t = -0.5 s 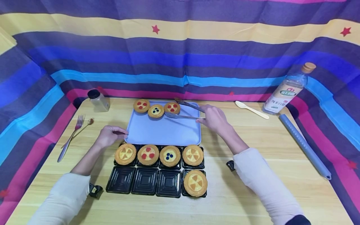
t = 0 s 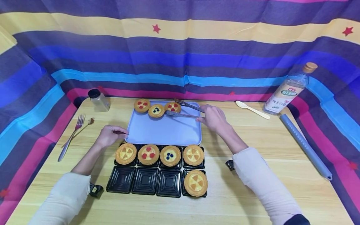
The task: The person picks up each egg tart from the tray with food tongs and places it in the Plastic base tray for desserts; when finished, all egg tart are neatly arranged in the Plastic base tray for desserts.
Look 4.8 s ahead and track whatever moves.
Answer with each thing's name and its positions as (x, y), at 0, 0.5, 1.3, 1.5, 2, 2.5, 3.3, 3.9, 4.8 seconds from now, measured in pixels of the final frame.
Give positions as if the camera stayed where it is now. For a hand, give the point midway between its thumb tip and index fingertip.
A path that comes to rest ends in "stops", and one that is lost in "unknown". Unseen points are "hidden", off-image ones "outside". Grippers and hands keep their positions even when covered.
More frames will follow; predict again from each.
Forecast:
metal food tongs: (190, 111) (191, 111) (201, 121) (202, 126) (204, 142) (203, 161) (203, 180) (203, 181) (198, 174)
egg tart with red berries: (173, 108) (173, 109) (179, 116) (179, 121) (177, 138) (171, 158) (169, 181) stops
right hand: (197, 114) (198, 114) (211, 124) (213, 129) (217, 146) (216, 164) (212, 183) (211, 186) (206, 177)

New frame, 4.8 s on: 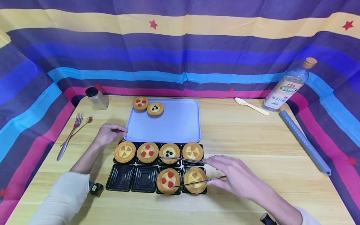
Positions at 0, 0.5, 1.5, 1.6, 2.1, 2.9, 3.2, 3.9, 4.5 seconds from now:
metal food tongs: (197, 172) (186, 140) (174, 111) (174, 111) (172, 111) (172, 111) (176, 113) (179, 125) (175, 149)
egg tart with blueberries: (155, 109) (155, 109) (155, 109) (155, 109) (155, 109) (155, 109) (158, 111) (155, 123) (147, 149)
right hand: (205, 174) (196, 143) (181, 114) (180, 114) (179, 114) (179, 114) (184, 116) (187, 127) (185, 151)

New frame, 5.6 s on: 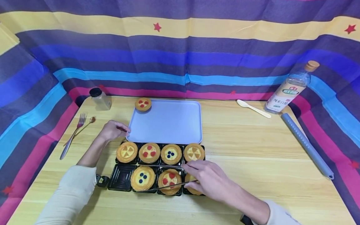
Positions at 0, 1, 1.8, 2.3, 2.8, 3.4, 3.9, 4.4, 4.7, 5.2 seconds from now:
metal food tongs: (173, 176) (171, 176) (169, 138) (162, 114) (160, 107) (158, 107) (158, 107) (162, 108) (166, 111) (171, 121)
egg tart with red berries: (143, 104) (143, 104) (143, 104) (143, 104) (143, 104) (143, 104) (143, 104) (146, 105) (148, 109) (149, 119)
right hand: (182, 178) (183, 178) (178, 140) (170, 117) (168, 111) (165, 112) (165, 112) (170, 113) (173, 115) (180, 124)

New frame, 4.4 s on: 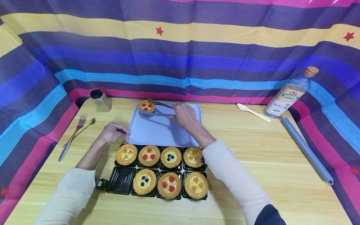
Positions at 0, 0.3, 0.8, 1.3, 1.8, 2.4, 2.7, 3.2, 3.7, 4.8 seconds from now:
metal food tongs: (163, 110) (167, 114) (172, 124) (172, 138) (162, 156) (152, 173) (149, 177) (148, 178) (150, 177) (233, 145)
egg tart with red berries: (147, 107) (149, 111) (150, 121) (146, 136) (132, 156) (121, 175) (120, 180) stops
right hand: (170, 115) (174, 118) (180, 126) (181, 139) (172, 159) (161, 175) (157, 179) (153, 180) (160, 180) (240, 154)

